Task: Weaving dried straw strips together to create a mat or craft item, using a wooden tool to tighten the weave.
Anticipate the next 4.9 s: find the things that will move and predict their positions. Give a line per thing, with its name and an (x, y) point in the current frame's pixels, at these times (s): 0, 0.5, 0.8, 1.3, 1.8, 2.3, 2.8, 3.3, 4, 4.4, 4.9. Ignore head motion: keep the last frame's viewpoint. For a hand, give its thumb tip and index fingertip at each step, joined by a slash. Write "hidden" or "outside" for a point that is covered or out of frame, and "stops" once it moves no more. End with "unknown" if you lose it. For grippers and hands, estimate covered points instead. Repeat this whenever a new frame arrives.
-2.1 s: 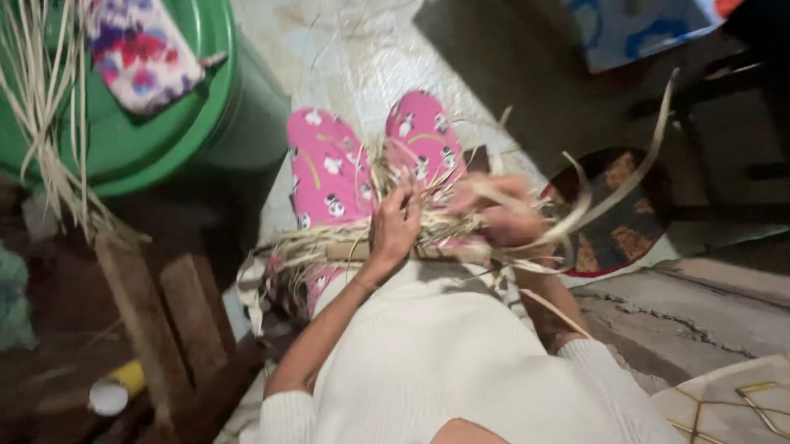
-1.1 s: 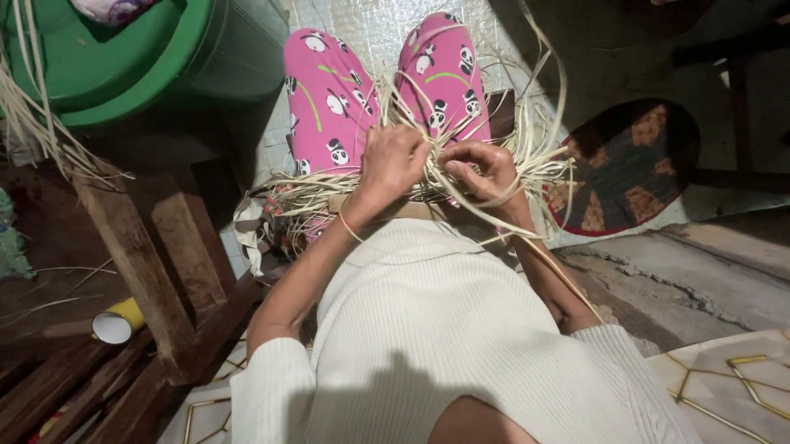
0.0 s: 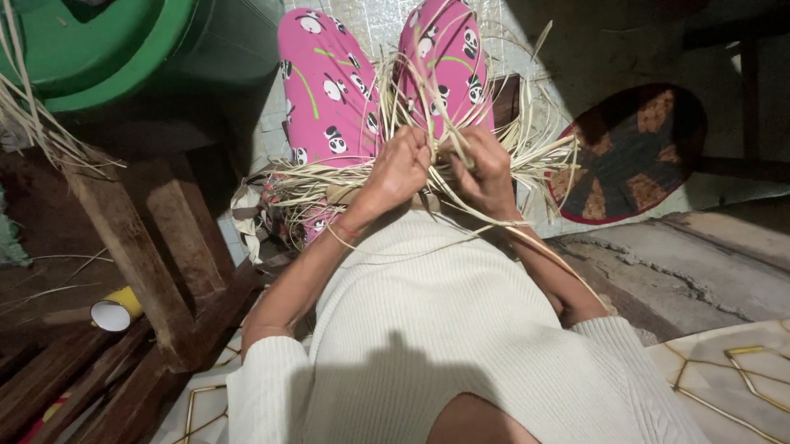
partly woven straw piece: (434, 148) (435, 145) (436, 146) (435, 142) (441, 128) (441, 122) (436, 123) (436, 106) (415, 118) (418, 110) (450, 107)
left hand: (423, 150)/(426, 155) (430, 155)/(427, 161) (427, 152)/(427, 156) (439, 141)/(432, 151) (431, 119)/(430, 131) (435, 134)/(432, 139) (348, 30)/(346, 34) (439, 125)/(441, 142) outside (414, 97)/(405, 98) (452, 118)/(449, 116)
right hand: (449, 154)/(447, 152) (443, 163)/(444, 159) (434, 183)/(440, 145) (442, 173)/(450, 161) (789, 59)/(786, 56) (434, 161)/(441, 127) (451, 157)/(439, 137) (457, 142)/(449, 118) (430, 154)/(430, 133) (428, 132)/(426, 129) (437, 139)/(443, 124)

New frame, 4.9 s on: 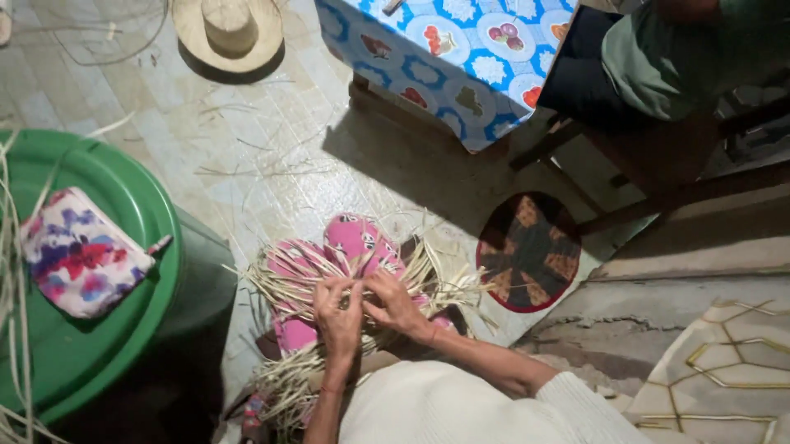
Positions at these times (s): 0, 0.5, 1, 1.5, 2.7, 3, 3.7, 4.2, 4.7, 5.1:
partly woven straw piece: (355, 279) (345, 287) (336, 294) (345, 309) (331, 305) (330, 314) (356, 305) stops
flat wooden stick: (380, 359) (380, 359) (380, 359) (380, 359) (400, 362) (399, 370) (505, 248) (481, 281) (480, 310) (472, 292)
left hand: (361, 285)/(357, 285) (357, 297)/(355, 293) (347, 297)/(340, 299) (348, 313)/(342, 311) (339, 295)/(330, 300) (336, 307)/(328, 311) (331, 296)/(323, 278) (285, 165)/(276, 150) (468, 349)/(455, 346) (465, 327)/(465, 324)
right hand: (361, 302)/(359, 290) (383, 283)/(382, 282) (465, 130)/(473, 139) (472, 107)/(469, 104) (371, 384)/(368, 367) (389, 396)/(385, 378) (493, 260)/(491, 264) (475, 298)/(483, 303) (466, 330)/(479, 336) (457, 305)/(463, 309)

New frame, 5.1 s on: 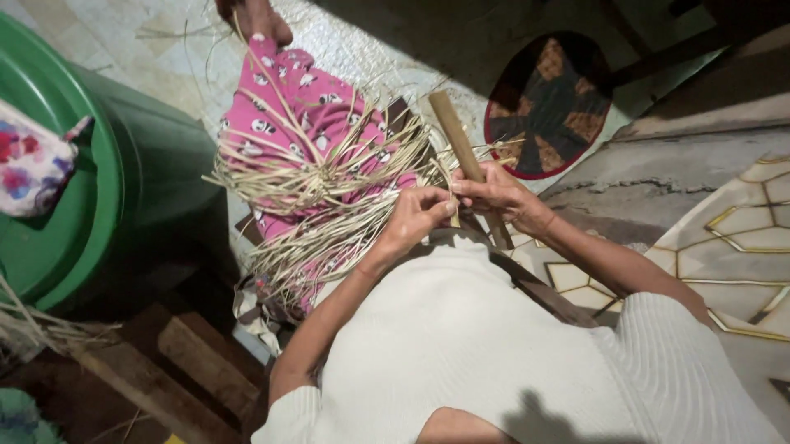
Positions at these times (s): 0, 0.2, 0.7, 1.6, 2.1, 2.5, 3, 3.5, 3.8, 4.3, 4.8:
flat wooden stick: (470, 169) (468, 167) (468, 167) (491, 151) (479, 150) (444, 162) (467, 157) (487, 138) (498, 123) (501, 153) (546, 111)
left hand: (458, 209)/(459, 206) (453, 203)/(453, 198) (442, 194)/(445, 194) (450, 176)/(461, 164) (447, 162)/(447, 158) (447, 169)/(443, 160) (442, 172)/(444, 167) (442, 183)/(441, 166) (443, 193)/(442, 167) (439, 193)/(439, 172) (432, 204)/(435, 195)
right hand: (450, 185)/(457, 189) (448, 184)/(453, 185) (450, 186)/(454, 188) (469, 173)/(478, 174) (455, 168)/(457, 164) (445, 178)/(445, 167) (466, 167)/(468, 149) (471, 152)/(473, 154) (480, 142)/(482, 146) (489, 175)/(502, 179) (522, 111)/(523, 118)

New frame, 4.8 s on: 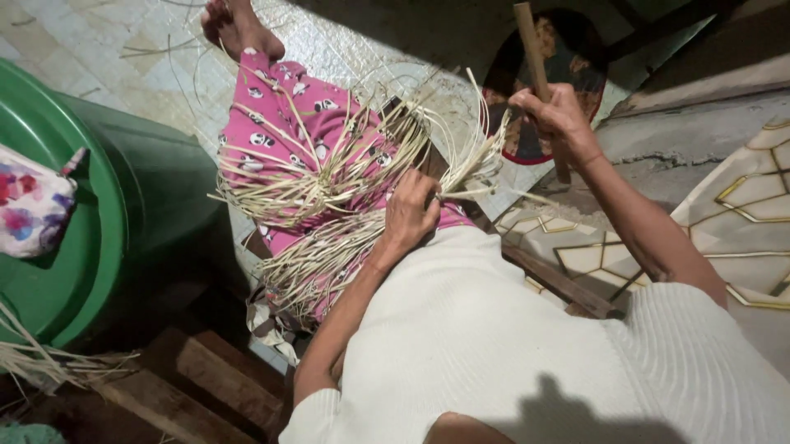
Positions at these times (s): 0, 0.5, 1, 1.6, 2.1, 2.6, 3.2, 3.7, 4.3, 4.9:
flat wooden stick: (542, 92) (448, 111) (494, 140) (506, 144) (511, 140) (510, 148) (502, 138) (482, 129) (499, 122) (495, 114)
single straw strip: (500, 130) (462, 140) (452, 127) (479, 137) (464, 123) (451, 62) (474, 141) (465, 148) (470, 130) (467, 160)
left hand: (432, 198)/(435, 190) (440, 209)/(440, 198) (419, 130)/(397, 98) (418, 128)/(397, 87) (374, 90)/(352, 74) (353, 73)/(362, 51) (471, 140)/(470, 148) (456, 145)/(466, 150) (447, 144)/(448, 137) (433, 158)/(439, 143)
right hand: (516, 95)/(518, 103) (447, 130)/(454, 131) (486, 160)/(496, 162) (490, 166)/(498, 163) (494, 168)/(501, 160) (492, 165)/(502, 165) (481, 150)/(490, 156) (463, 146)/(475, 154) (464, 148)/(471, 139) (472, 153)/(472, 139)

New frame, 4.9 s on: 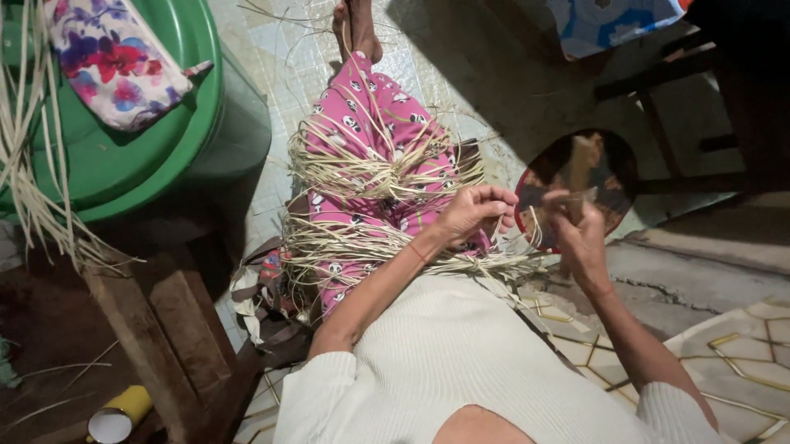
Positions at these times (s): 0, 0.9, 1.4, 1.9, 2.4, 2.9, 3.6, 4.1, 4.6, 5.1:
flat wooden stick: (576, 191) (519, 205) (614, 170) (577, 155) (529, 134) (596, 96) (511, 99) (533, 64) (517, 77) (520, 40)
single straw strip: (533, 220) (498, 203) (540, 190) (561, 121) (504, 173) (517, 105) (487, 132) (489, 136) (487, 113) (496, 96)
left hand: (504, 206)/(513, 197) (489, 207)/(490, 215) (485, 218)/(482, 228) (490, 214)/(494, 215) (508, 176)/(503, 170) (484, 141)/(481, 147) (500, 149)/(490, 145) (455, 194)/(460, 201) (460, 117)/(451, 128) (484, 124)/(472, 145)
right hand: (542, 215)/(547, 203) (510, 190)/(504, 202) (599, 185)/(608, 150) (640, 174)/(647, 175) (502, 132)/(516, 156) (572, 78)/(539, 109) (485, 99)/(500, 130) (525, 53)/(527, 76) (502, 74)/(500, 92) (501, 28)/(504, 65)

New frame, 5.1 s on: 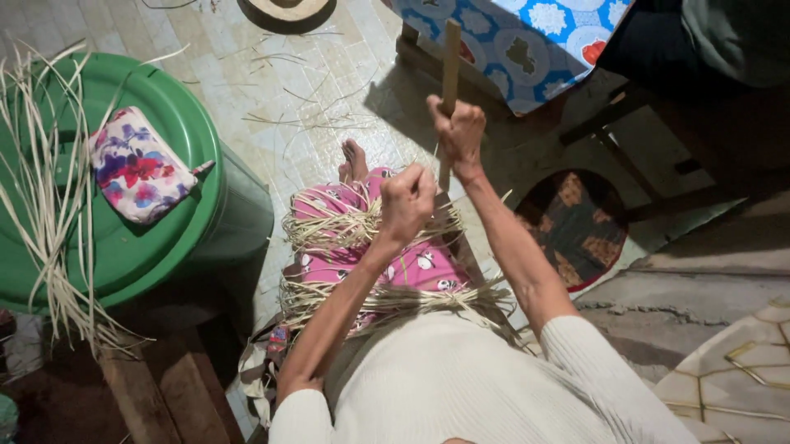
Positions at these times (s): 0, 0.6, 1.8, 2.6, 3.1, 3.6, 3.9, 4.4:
tied bundle of straw strips: (397, 300) (402, 261) (375, 282) stops
flat wooden stick: (448, 105) (509, 84) (540, 159) (489, 180) (482, 180) (481, 170) (482, 161) (492, 149)
single straw strip: (436, 150) (425, 160) (506, 134) (466, 163) (459, 175) (461, 180) (461, 191) (465, 184)
left hand: (427, 174)/(421, 192) (259, 293)/(266, 313) (440, 214)/(449, 218) (448, 198)/(448, 207) (453, 217)/(456, 230) (454, 241)/(455, 253) (450, 258)/(451, 271) (427, 301)/(434, 313)
right hand: (430, 99)/(440, 125) (497, 83)/(500, 107) (563, 190)/(555, 167) (455, 184)/(451, 185) (465, 179)/(458, 182) (470, 161)/(463, 163) (473, 147)/(465, 149) (484, 131)/(481, 134)

